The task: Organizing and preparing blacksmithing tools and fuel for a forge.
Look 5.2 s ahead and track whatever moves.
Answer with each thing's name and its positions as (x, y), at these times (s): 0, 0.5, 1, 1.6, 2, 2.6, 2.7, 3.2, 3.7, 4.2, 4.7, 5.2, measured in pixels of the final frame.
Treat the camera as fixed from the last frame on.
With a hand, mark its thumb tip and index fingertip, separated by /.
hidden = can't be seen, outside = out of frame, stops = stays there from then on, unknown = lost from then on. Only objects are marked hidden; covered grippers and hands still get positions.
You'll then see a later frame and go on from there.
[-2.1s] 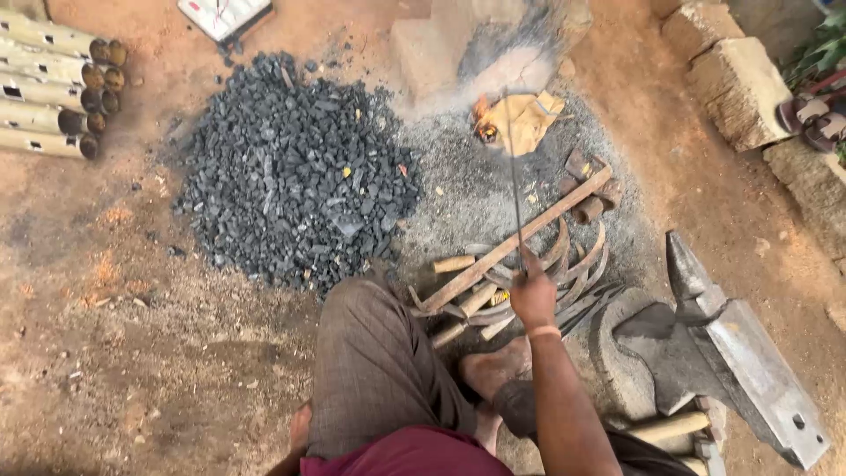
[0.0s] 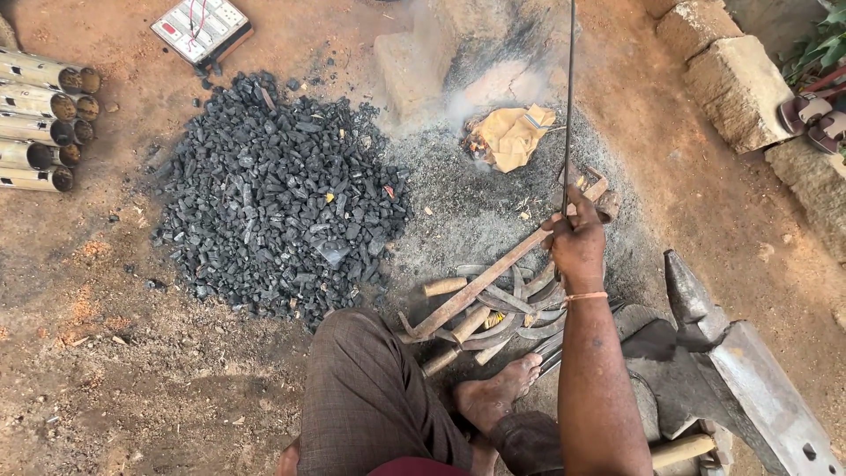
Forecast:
thin hooked metal poker: (570, 106) (534, 201) (508, 218) (496, 207) (517, 225) (549, 255) (548, 258) (540, 258) (564, 242) (528, 266) (531, 292) (532, 274)
crumpled brown paper: (509, 136) (509, 136) (509, 136) (510, 135) (522, 142) (529, 149) (529, 149) (538, 152) (547, 140) (538, 170) (528, 175) (528, 175)
left hand: (297, 459)/(311, 447) (294, 436)/(301, 444) (298, 435)/(293, 436) (294, 434)/(299, 441) (292, 434)/(299, 430) (299, 427)/(300, 425) (296, 427)/(297, 420) (297, 401)/(318, 402) (296, 395)/(304, 396) (299, 407)/(305, 401) (305, 407)/(304, 403) (309, 407)/(306, 402)
right hand: (557, 220)/(570, 187) (534, 310)/(545, 278) (519, 303)/(523, 276) (512, 304)/(515, 274) (519, 343)/(527, 313) (544, 351)/(553, 323) (543, 353)/(553, 325) (542, 364)/(550, 332) (567, 331)/(575, 300) (552, 374)/(553, 341) (547, 397)/(548, 368) (548, 387)/(550, 352)

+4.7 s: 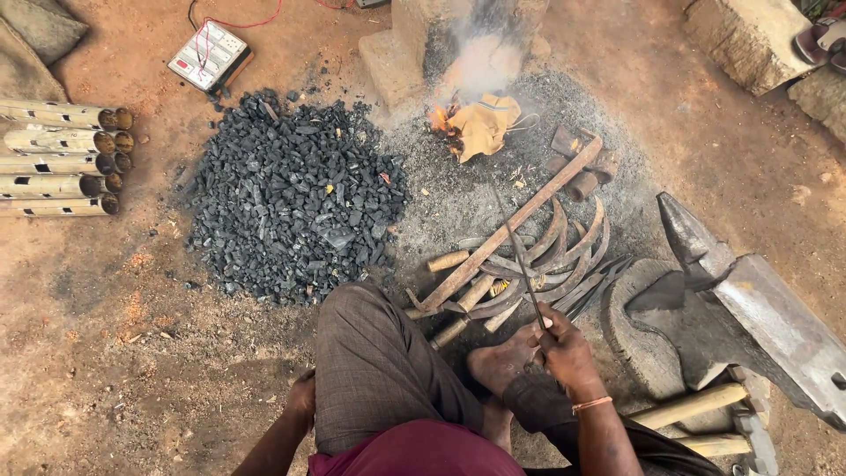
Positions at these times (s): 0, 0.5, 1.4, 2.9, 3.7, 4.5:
thin hooked metal poker: (512, 238) (505, 218) (503, 189) (497, 211) (502, 188) (494, 178)
crumpled brown paper: (482, 126) (482, 126) (471, 117) (479, 108) (483, 115) (473, 113)
right hand: (537, 334)/(538, 308) (533, 321)/(533, 289) (527, 293)/(527, 262) (527, 321)/(527, 287) (517, 266)/(519, 237) (510, 271)/(511, 240)

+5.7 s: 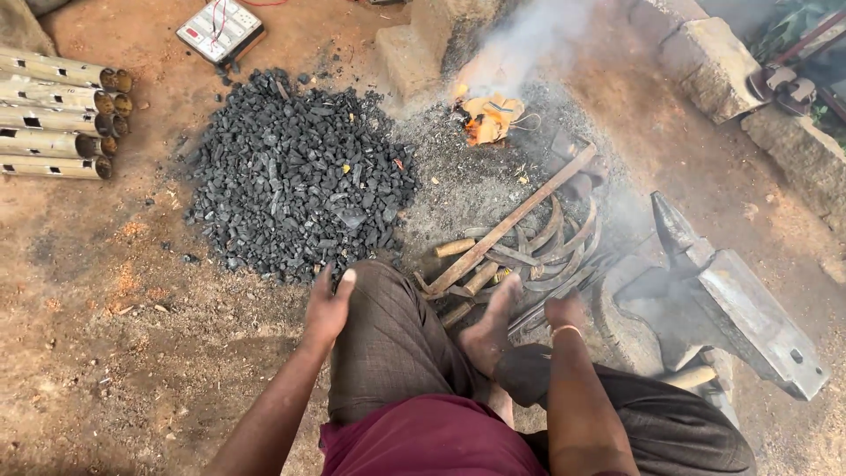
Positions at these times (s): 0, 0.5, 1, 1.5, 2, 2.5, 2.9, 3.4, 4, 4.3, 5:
handful of charcoal pieces: hidden hidden hidden (359, 160) (348, 159) (448, 118) (463, 67) (463, 67) (463, 67) (463, 67) hidden
handful of charcoal pieces: hidden hidden hidden hidden hidden hidden hidden (348, 169) (355, 178) (449, 115) (468, 89)
left hand: (350, 279)/(332, 267) (378, 273)/(357, 252) (296, 147)/(269, 141) (334, 142)/(313, 136) (343, 156)/(335, 152) (458, 108)/(450, 101) (381, 98)/(364, 78) (331, 135)/(312, 123) (337, 158)/(322, 153) (432, 88)/(421, 81) (324, 158)/(302, 145)
right hand: (553, 302)/(571, 288) (486, 223)/(501, 207) (408, 170)/(417, 162) (386, 142)/(391, 139) (371, 161)/(369, 162) (480, 126)/(470, 124) (531, 77)/(534, 74) (362, 157)/(369, 148) (380, 163)/(371, 158) (471, 108)/(456, 100) (357, 190)/(367, 178)

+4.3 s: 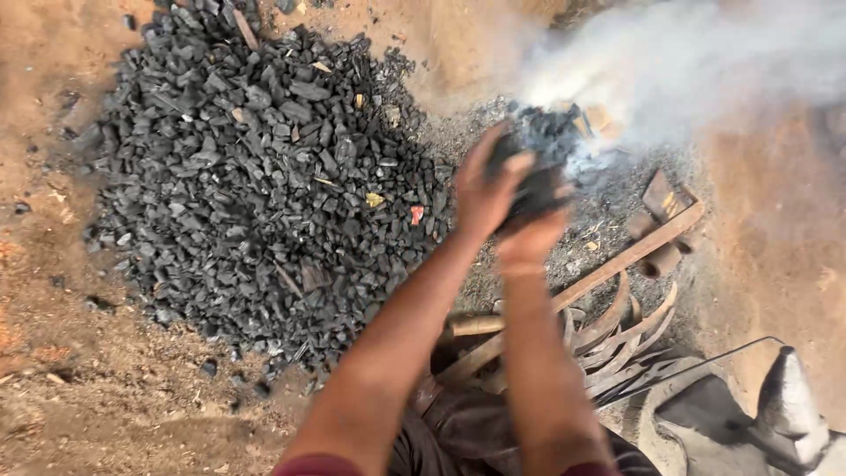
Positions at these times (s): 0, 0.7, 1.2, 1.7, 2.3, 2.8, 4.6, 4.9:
long flat iron bar with bent ends: (582, 287) (582, 287) (582, 287) (582, 287) (582, 287) (582, 287) (544, 274) (541, 281)
handful of charcoal pieces: (529, 182) (568, 146) (568, 146) hidden hidden hidden hidden hidden
handful of charcoal pieces: hidden (333, 257) (354, 288) (608, 166) (569, 158) hidden hidden hidden
left hand: (525, 159)/(503, 123) (325, 200)/(292, 167) (336, 254)/(343, 246) (606, 137)/(611, 123) (240, 446)/(247, 428) (516, 427)/(493, 361) (444, 367)/(431, 330) (456, 371)/(435, 331)
right hand: (567, 184)/(546, 164) (367, 244)/(383, 221) (374, 260)/(369, 252) (645, 145)/(627, 133) (648, 383)/(651, 368) outside (709, 447)/(719, 447) (715, 474)/outside

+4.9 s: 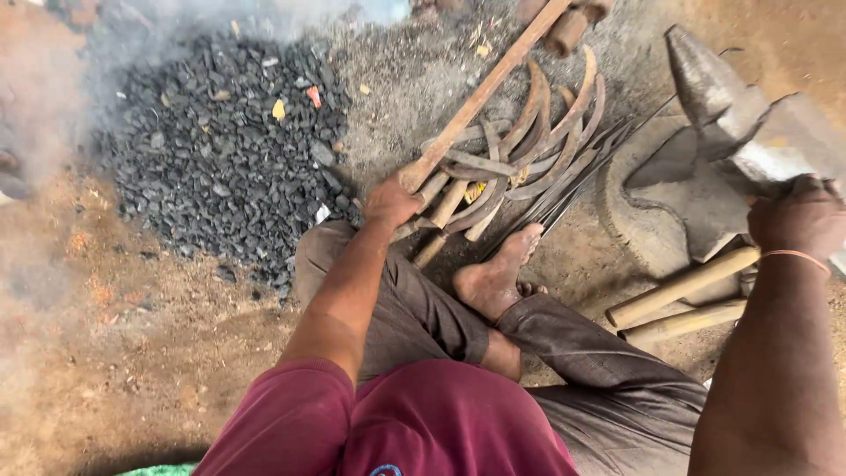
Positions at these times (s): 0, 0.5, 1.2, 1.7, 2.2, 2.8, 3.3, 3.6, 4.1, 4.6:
long flat iron bar with bent ends: (486, 87) (615, 108) outside outside outside outside outside (810, 246) (620, 260) (592, 266)
large wooden-handled hammer: (694, 320) (694, 320) (694, 320) (763, 319) hidden hidden (772, 400) outside outside outside
left hand: (424, 201)/(399, 177) (532, 237)/(522, 219) (738, 381)/(712, 349) (794, 367)/(790, 394) outside outside outside (712, 357)/(715, 352) (464, 322)/(457, 303) (425, 333)/(423, 317)
right hand: (754, 197)/(790, 195) (782, 239)/(839, 230) (698, 308)/(720, 325) (696, 308)/(703, 309) (733, 317)/(743, 306) (780, 350)/(800, 316) (770, 395)/(760, 370) outside outside outside

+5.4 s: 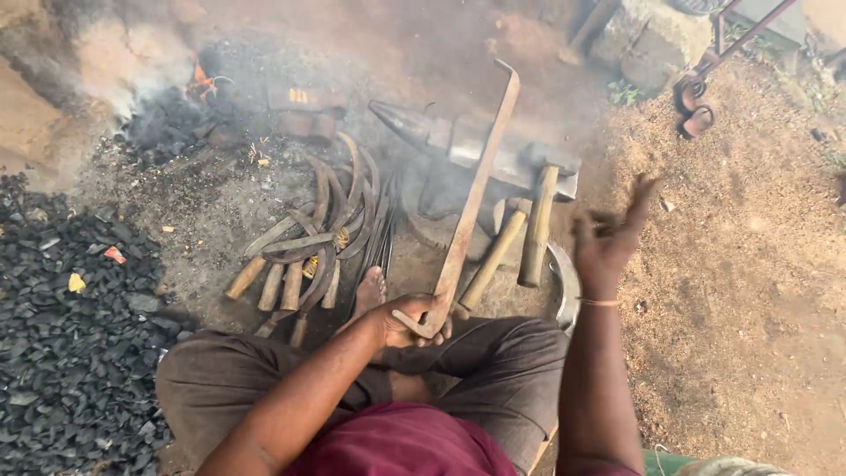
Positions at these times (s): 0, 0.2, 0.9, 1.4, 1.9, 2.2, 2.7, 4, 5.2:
long flat iron bar with bent ends: (477, 192) (476, 180) (485, 186) (446, 186) (446, 191) (442, 198) (447, 186) (491, 86) (433, 243)
left hand: (437, 284)/(461, 311) (438, 298)/(451, 309) (434, 339)/(413, 295) (388, 295)/(400, 288) (391, 294)/(401, 289) (396, 294)/(405, 289) (399, 299)/(405, 297) (311, 106)/outside (362, 352)/(342, 335)
right hand: (577, 213)/(665, 178) (803, 165)/outside (541, 237)/(566, 204) (465, 306)/(469, 285) (440, 287)/(442, 271) (432, 273)/(427, 261) (432, 247)/(425, 242) (550, 229)/(571, 208) (496, 182)/(480, 182)

